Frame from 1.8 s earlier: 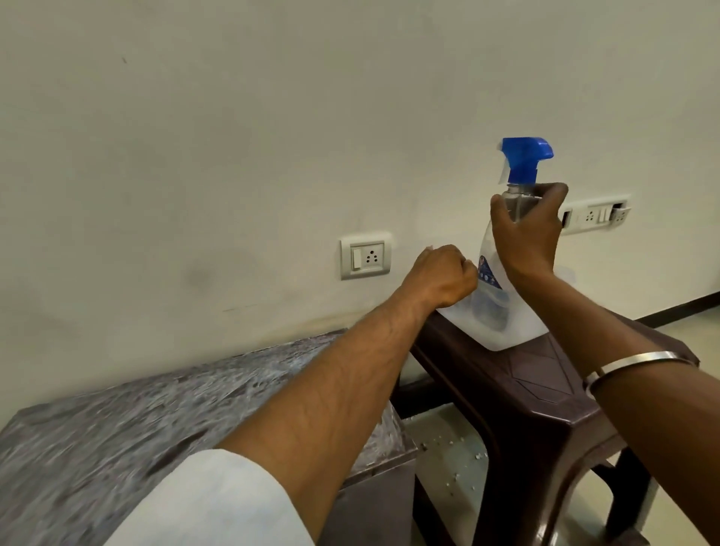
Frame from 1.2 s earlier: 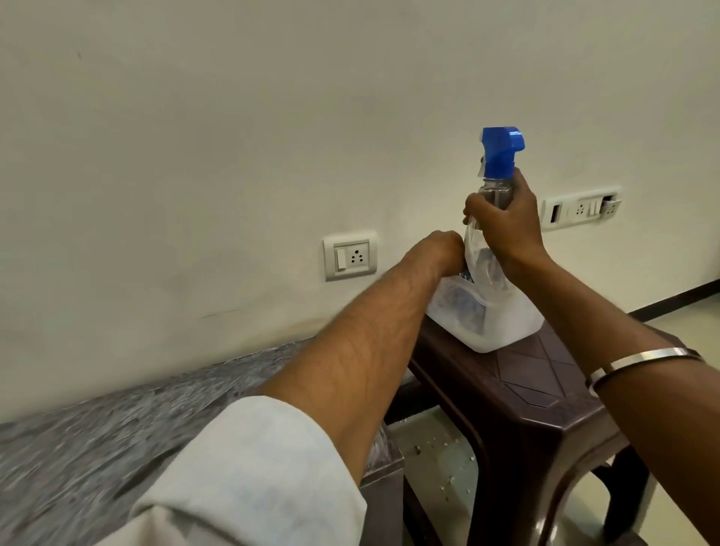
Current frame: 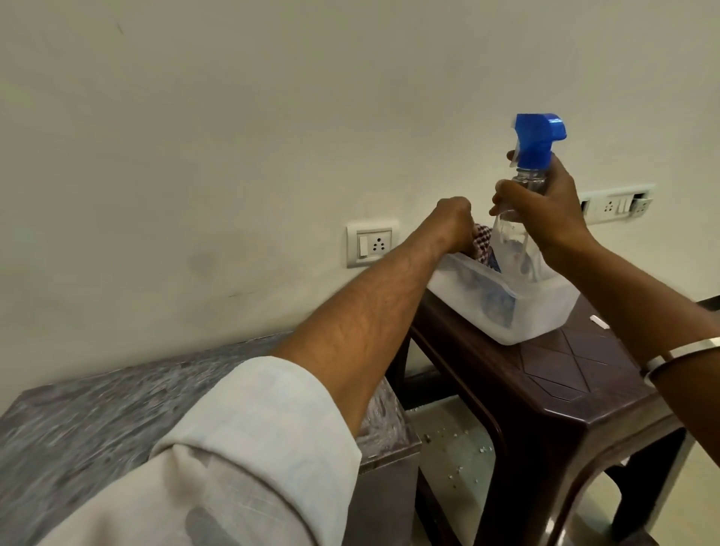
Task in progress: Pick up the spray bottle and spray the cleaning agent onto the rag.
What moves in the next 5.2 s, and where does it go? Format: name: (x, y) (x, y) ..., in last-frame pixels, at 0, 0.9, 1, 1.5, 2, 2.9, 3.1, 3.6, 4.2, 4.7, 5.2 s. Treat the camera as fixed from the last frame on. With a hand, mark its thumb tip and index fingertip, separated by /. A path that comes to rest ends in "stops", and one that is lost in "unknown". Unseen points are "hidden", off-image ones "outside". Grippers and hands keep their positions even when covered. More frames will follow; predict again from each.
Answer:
clear spray bottle with blue trigger head: (522, 223) (490, 129) (460, 144) (299, 317) (222, 370) (214, 376) (188, 407) (207, 397) (167, 391) (197, 366) (403, 190)
maroon and white checkered rag: (483, 244) (337, 186) (320, 190) (244, 207) (173, 224) (146, 224) (146, 214) (130, 224) (123, 253) (131, 259) (312, 208)
left hand: (478, 252)/(470, 234) (338, 186)/(298, 139) (317, 192)/(286, 158) (227, 213)/(222, 179) (152, 231)/(159, 203) (113, 231)/(123, 199) (113, 224)/(124, 194) (92, 231)/(101, 201) (100, 258)/(105, 226) (100, 264)/(102, 233) (284, 209)/(286, 183)
right hand: (499, 185)/(510, 156) (452, 46)/(464, 7) (414, 53)/(423, 27) (246, 218)/(254, 216) (149, 265)/(172, 281) (142, 261)/(152, 280) (100, 301)/(109, 308) (143, 292)/(141, 295) (92, 288)/(98, 309) (136, 258)/(126, 260) (357, 85)/(366, 87)

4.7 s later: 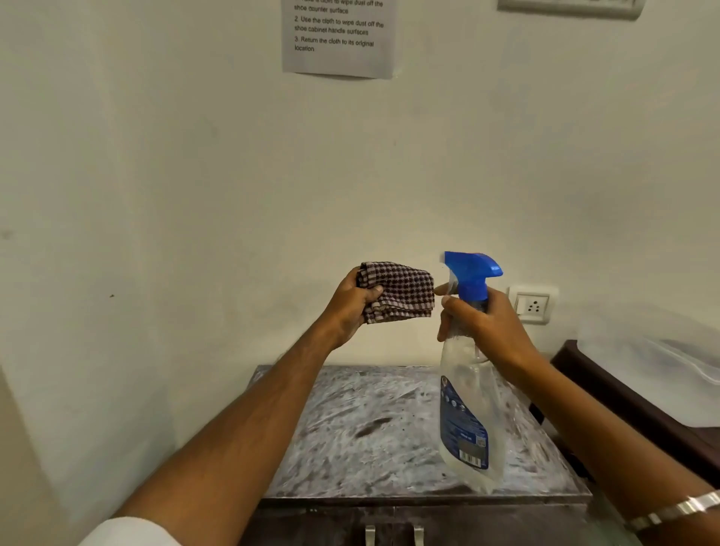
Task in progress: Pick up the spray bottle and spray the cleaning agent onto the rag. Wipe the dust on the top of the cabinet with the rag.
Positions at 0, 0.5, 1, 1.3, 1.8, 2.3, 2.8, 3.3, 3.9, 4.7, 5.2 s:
clear spray bottle with blue trigger head: (469, 371) (633, 279) outside outside (699, 318) (706, 322) stops
maroon and white checkered rag: (397, 292) (526, 275) (621, 268) (606, 278) (580, 286) (571, 289) (525, 313) (478, 359) (500, 355) (477, 369) (476, 372)
left hand: (380, 292)/(383, 272) (505, 273)/(505, 254) (597, 266)/(593, 246) (585, 276)/(581, 256) (562, 286)/(556, 265) (549, 287)/(543, 268) (505, 305)/(502, 286) (466, 344)/(469, 324) (441, 373)/(436, 351) (457, 376)/(447, 358) (457, 383)/(447, 363)
right hand: (446, 296)/(438, 296) (616, 211)/(607, 206) outside (713, 223)/(718, 209) (680, 271)/(692, 264) (719, 255)/outside (571, 274)/(570, 270) (479, 339)/(458, 335) (493, 360)/(498, 339) (479, 373)/(474, 357) (476, 373)/(474, 359)

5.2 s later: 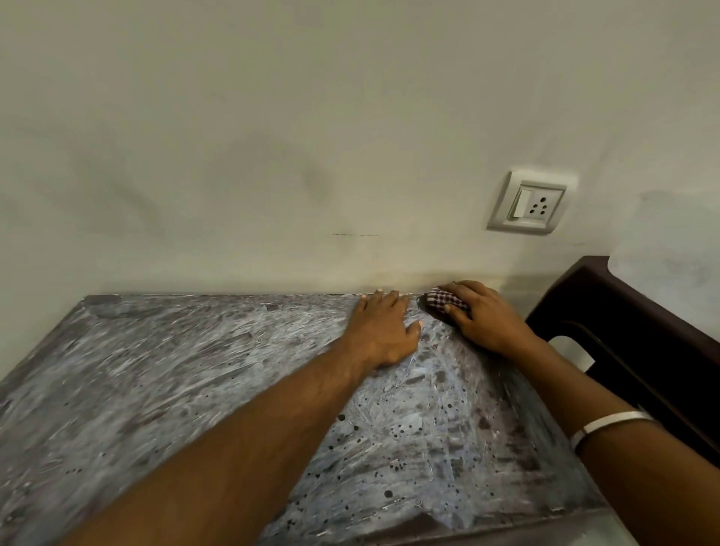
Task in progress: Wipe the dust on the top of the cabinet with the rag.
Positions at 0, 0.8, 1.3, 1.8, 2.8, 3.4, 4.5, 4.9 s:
maroon and white checkered rag: (447, 302) (439, 311) (448, 323) (456, 337) (460, 354) (462, 360) (481, 401) (486, 414)
left hand: (420, 320)/(405, 289) (410, 327)/(396, 293) (400, 329)/(386, 295) (407, 341)/(392, 306) (414, 362)/(398, 320) (415, 365)/(399, 322) (424, 384)/(406, 336) (429, 390)/(411, 340)
right hand: (446, 305)/(444, 283) (437, 318)/(435, 293) (448, 331)/(444, 303) (458, 343)/(451, 314) (462, 361)/(455, 328) (462, 369)/(455, 334) (489, 415)/(471, 373) (492, 427)/(473, 381)

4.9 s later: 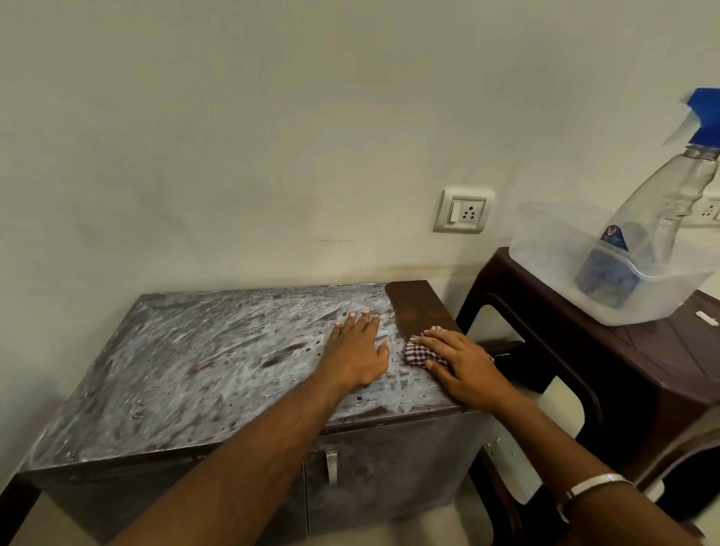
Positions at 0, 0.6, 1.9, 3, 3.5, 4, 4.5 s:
maroon and white checkered rag: (424, 353) (435, 359) (440, 383) (398, 394) (393, 388) (392, 384) (394, 376)
left hand: (386, 339)/(375, 310) (390, 346)/(379, 316) (385, 362)/(374, 328) (361, 368)/(351, 336) (354, 366)/(345, 334) (350, 364)/(341, 333) (347, 365)/(338, 333)
right hand: (427, 359)/(417, 334) (436, 367)/(425, 341) (443, 394)/(429, 365) (401, 401)/(387, 374) (395, 394)/(381, 369) (396, 392)/(382, 367) (399, 382)/(386, 358)

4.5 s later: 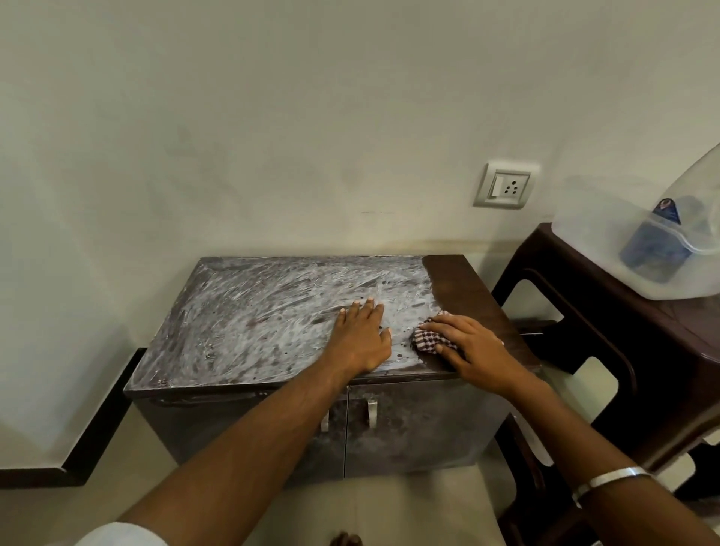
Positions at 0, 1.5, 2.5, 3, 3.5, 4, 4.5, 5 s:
maroon and white checkered rag: (432, 339) (424, 310) (415, 304) (412, 307) (419, 302) (423, 297) (419, 291) (416, 286)
left hand: (388, 327)/(380, 299) (384, 316)/(375, 291) (384, 308)/(375, 285) (386, 303)/(377, 280) (384, 298)/(376, 276) (383, 296)/(375, 274) stops
right hand: (436, 345)/(424, 323) (425, 315)/(417, 296) (416, 309)/(409, 292) (416, 311)/(408, 292) (424, 307)/(415, 289) (426, 301)/(418, 284) (420, 294)/(413, 278) (418, 287)/(412, 272)

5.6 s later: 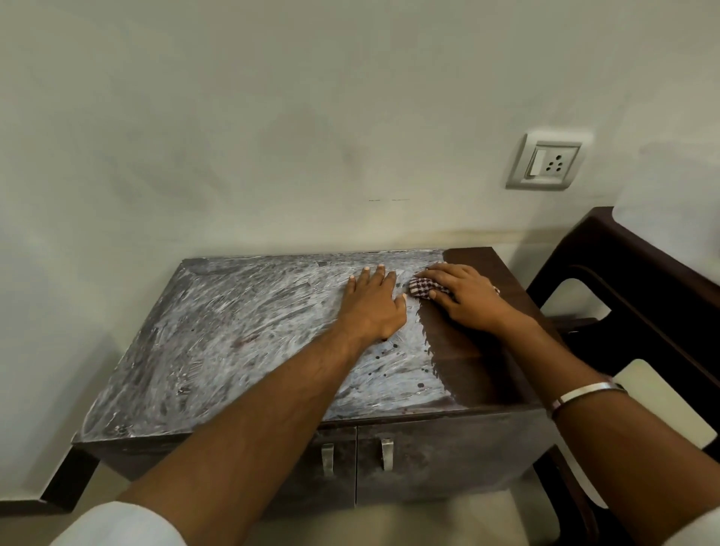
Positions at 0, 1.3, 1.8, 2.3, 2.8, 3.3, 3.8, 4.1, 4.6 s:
maroon and white checkered rag: (425, 287) (426, 270) (424, 265) (419, 264) (416, 261) (418, 259) (409, 261) (391, 260) (382, 266)
left hand: (402, 293)/(392, 266) (396, 285)/(386, 260) (398, 282)/(389, 258) (398, 278)/(389, 256) (398, 277)/(388, 254) (391, 276)/(382, 253) (385, 276)/(376, 253) (381, 278)/(372, 254) (370, 280)/(360, 257)
right hand: (430, 291)/(420, 271) (428, 272)/(421, 254) (424, 268)/(419, 251) (419, 267)/(414, 250) (418, 264)/(413, 246) (418, 261)/(414, 245) (410, 264)/(405, 247) (393, 263)/(387, 246) (384, 269)/(378, 251)

